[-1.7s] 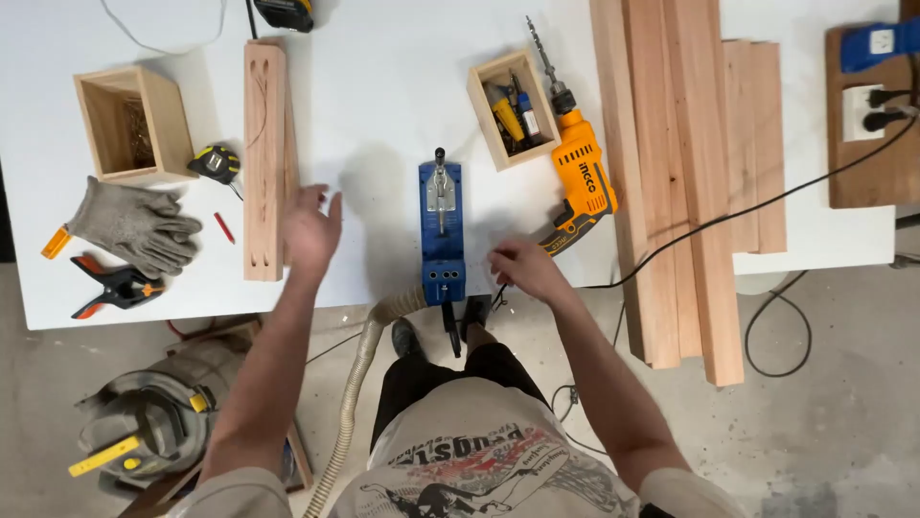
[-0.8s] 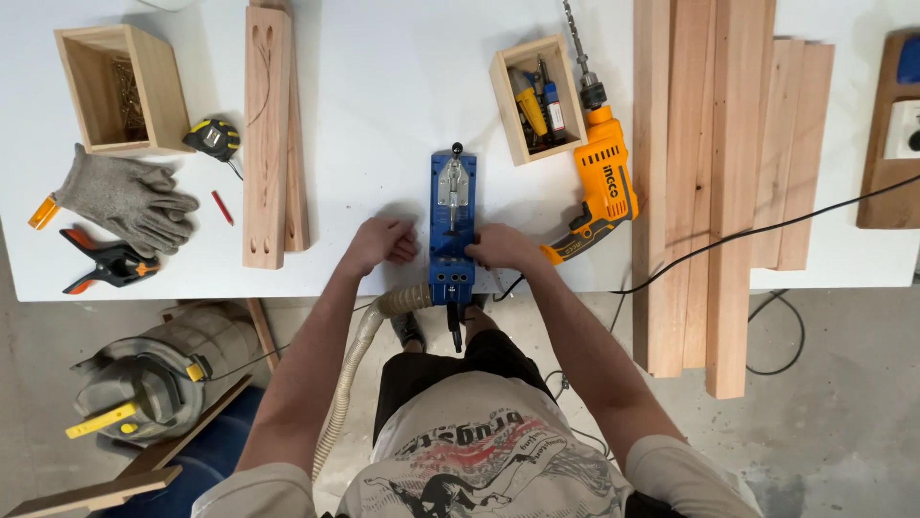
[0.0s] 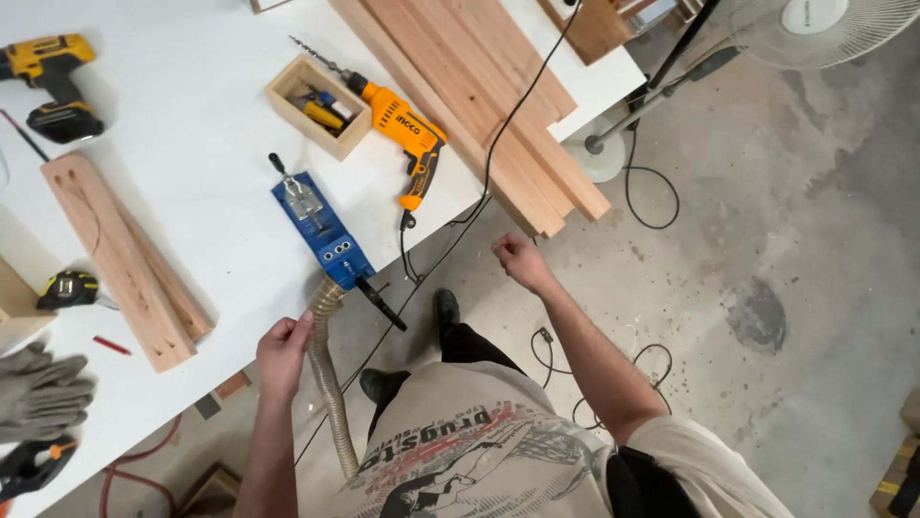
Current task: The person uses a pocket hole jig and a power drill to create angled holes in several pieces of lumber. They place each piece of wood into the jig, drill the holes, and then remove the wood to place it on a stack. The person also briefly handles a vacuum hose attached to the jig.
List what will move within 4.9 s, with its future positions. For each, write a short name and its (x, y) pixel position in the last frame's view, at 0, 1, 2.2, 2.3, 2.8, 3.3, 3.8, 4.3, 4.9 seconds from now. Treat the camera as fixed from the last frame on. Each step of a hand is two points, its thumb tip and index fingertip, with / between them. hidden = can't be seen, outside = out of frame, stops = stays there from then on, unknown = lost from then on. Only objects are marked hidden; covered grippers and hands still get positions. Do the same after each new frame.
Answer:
short wooden board: (523, 52) (546, 78) (323, 282) (314, 275) (250, 204) (244, 166) (266, 136) (317, 172) (317, 188)
left hand: (308, 314)/(309, 335) (504, 254)/(501, 270) (357, 296)/(345, 277) (339, 295)/(327, 274) (270, 249)/(240, 221) (279, 228)/(242, 190) (300, 206)/(263, 164) (327, 224)/(301, 190) (338, 261)/(319, 224)
right hand: (497, 248)/(495, 252) (571, 137)/(592, 114) (403, 348)/(415, 285) (396, 346)/(403, 290) (362, 283)/(326, 290) (354, 298)/(351, 284) (339, 247)/(333, 225) (339, 235)/(336, 219) (347, 251)/(334, 222)

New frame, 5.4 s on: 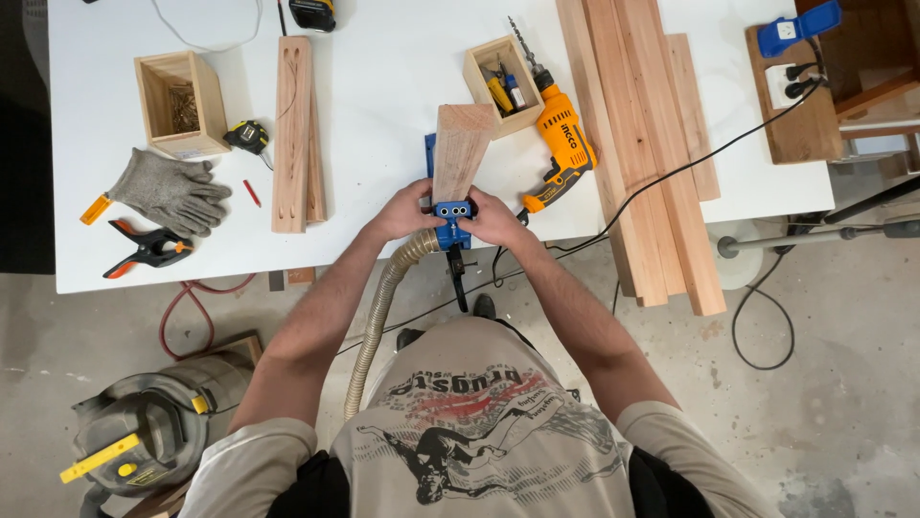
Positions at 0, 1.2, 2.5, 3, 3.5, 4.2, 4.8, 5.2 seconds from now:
short wooden board: (459, 151) (457, 151) (459, 154) (456, 155) (456, 161) (459, 165) (441, 165) (446, 151)
orange corded power drill: (565, 134) (565, 134) (565, 134) (565, 134) (565, 134) (565, 134) (571, 125) (629, 135)
left hand: (447, 223)/(442, 185) (448, 225)/(435, 187) (448, 224)/(439, 186) (451, 225)/(441, 187) (446, 226)/(441, 188) (445, 226)/(441, 188) (444, 225)/(437, 188) (453, 247)/(436, 183)
right hand: (450, 221)/(463, 205) (455, 223)/(461, 196) (455, 222)/(457, 190) (456, 220)/(457, 192) (442, 98)/(432, 119) (481, 134)/(479, 127) (572, 149)/(552, 157) (614, 189)/(599, 186)

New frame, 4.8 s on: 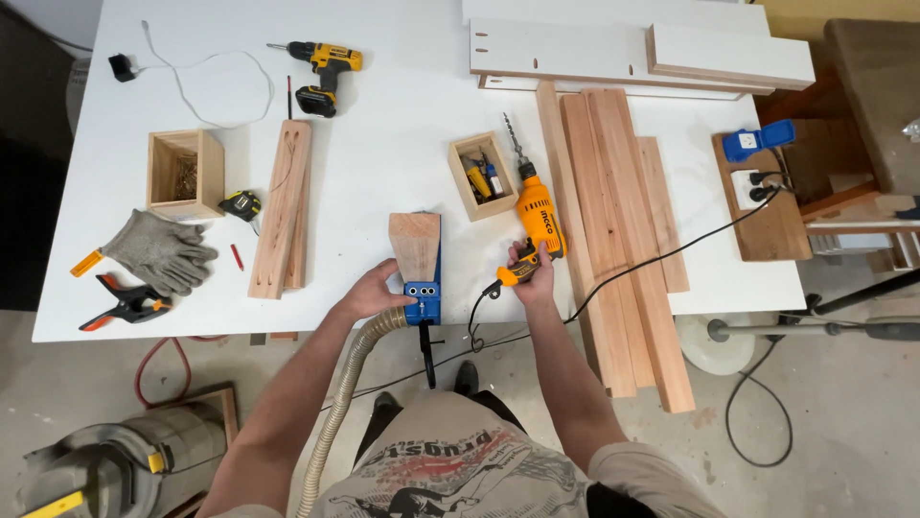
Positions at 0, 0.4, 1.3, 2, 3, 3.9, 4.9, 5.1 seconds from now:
short wooden board: (415, 246) (421, 233) (446, 232) (452, 227) (454, 229) (469, 253) (464, 233) (459, 230)
orange corded power drill: (539, 219) (583, 237) (476, 409) (416, 359) (393, 347) (400, 322) (395, 334) (392, 349)
left hand: (413, 303)/(411, 266) (419, 325)/(410, 261) stops
right hand: (543, 238)/(525, 243) (574, 283)/(561, 278) (531, 474)/(562, 488) (489, 399)/(505, 403) (452, 394)/(481, 405) (455, 379)/(477, 385) (454, 374)/(480, 388) (454, 391)/(481, 406)

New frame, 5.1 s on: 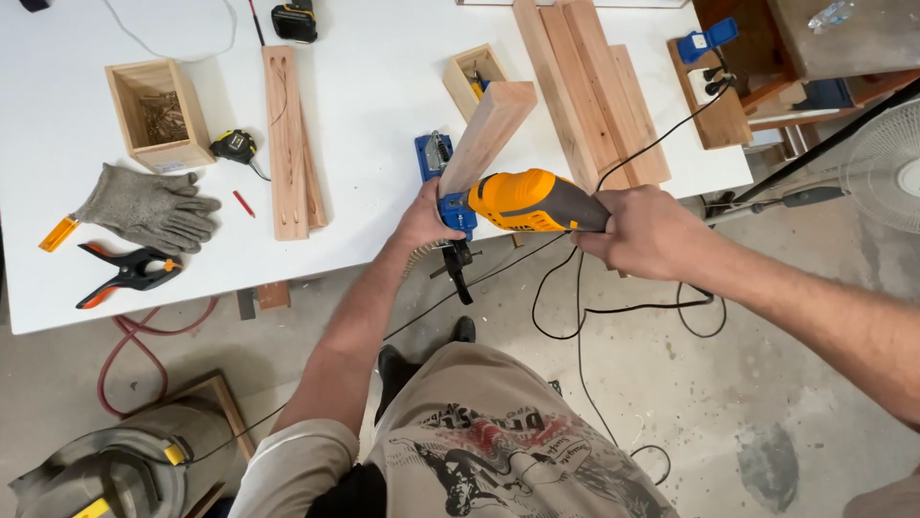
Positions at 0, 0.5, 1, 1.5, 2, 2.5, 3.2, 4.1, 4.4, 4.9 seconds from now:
short wooden board: (486, 135) (481, 134) (482, 134) (482, 137) (492, 152) (499, 162) (486, 141) (451, 144) (430, 156) (444, 157)
orange corded power drill: (529, 201) (560, 196) (554, 197) (536, 203) (529, 211) (525, 210) (525, 203) (594, 163) (547, 139) (550, 126)
left hand: (468, 238)/(439, 180) (467, 238)/(438, 180) (468, 238)/(439, 180) (467, 239)/(438, 182) (470, 236)/(443, 183) (468, 235)/(444, 181) (468, 237)/(440, 179) (464, 241)/(434, 181) (463, 237)/(430, 181) (464, 187)/(451, 156)
right hand: (580, 237)/(605, 245) (630, 241)/(647, 249) (623, 237)/(635, 242) (586, 235)/(611, 238) (577, 238)/(601, 236) (575, 239)/(592, 233) (578, 229)/(602, 232) (596, 194)/(591, 190) (550, 164)/(541, 163) (543, 145)/(536, 180)

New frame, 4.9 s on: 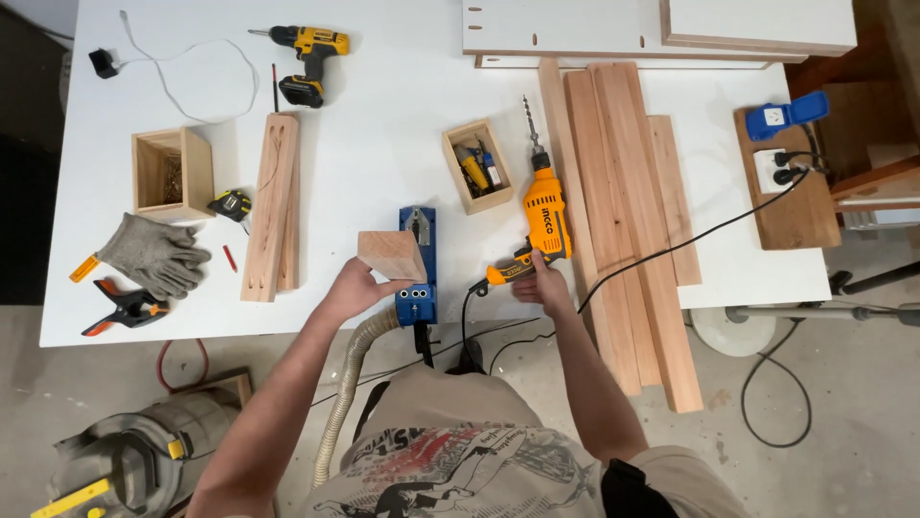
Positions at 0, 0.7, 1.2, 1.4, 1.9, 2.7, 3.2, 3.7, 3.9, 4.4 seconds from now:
short wooden board: (392, 255) (400, 252) (254, 276) (301, 314) (325, 338) (197, 309) (179, 283) (329, 210) (405, 212) (427, 251)
left hand: (408, 289)/(403, 252) (409, 284)/(406, 260) (244, 284)/(245, 269) (267, 326)/(282, 315) (337, 392)/(332, 339) (300, 325)/(288, 303) (272, 291)/(251, 273) (377, 259)/(368, 230) (418, 263)/(406, 222) (425, 290)/(415, 254)
right hand: (520, 242)/(523, 269) (390, 193)/(417, 214) (422, 269)/(398, 252) (332, 329)/(342, 311) (326, 346)/(335, 288) (404, 283)/(437, 294) (375, 272)/(376, 269) (368, 269)/(365, 246) (407, 274)/(410, 253) (420, 291)/(423, 274)

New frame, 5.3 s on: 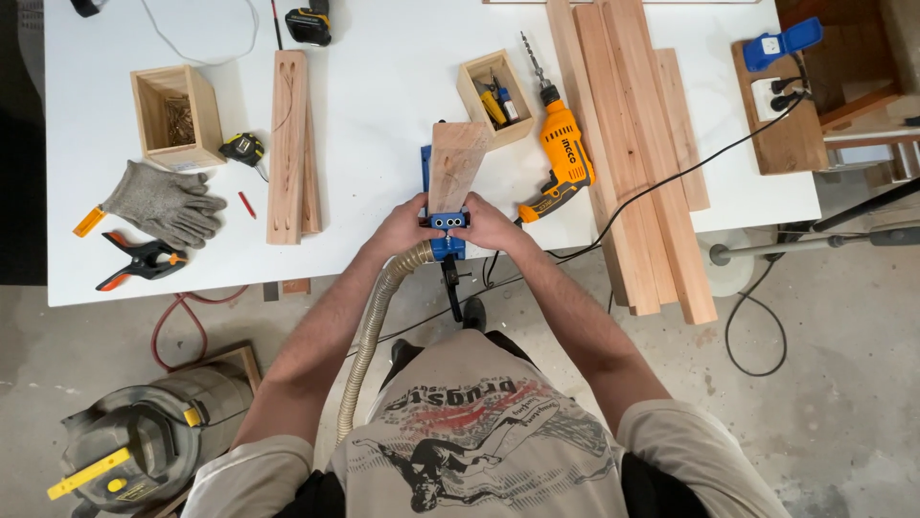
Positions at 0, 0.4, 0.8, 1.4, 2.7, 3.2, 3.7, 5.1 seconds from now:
short wooden board: (456, 165) (455, 164) (454, 165) (453, 171) (438, 182) (455, 163) (472, 164) (483, 162)
orange corded power drill: (566, 147) (566, 147) (566, 147) (566, 147) (567, 145) (639, 236) (567, 343) (469, 259)
left hand: (448, 235)/(437, 199) (445, 234)/(435, 198) (447, 236)/(434, 198) (447, 238)/(442, 198) (456, 266)/(433, 204) stops
right hand: (446, 230)/(457, 203) (446, 232)/(458, 201) (446, 231)/(456, 199) (440, 141)/(455, 110) (567, 167)/(550, 175) (630, 295)/(625, 296) (618, 432)/(640, 433) (510, 312)/(535, 327)

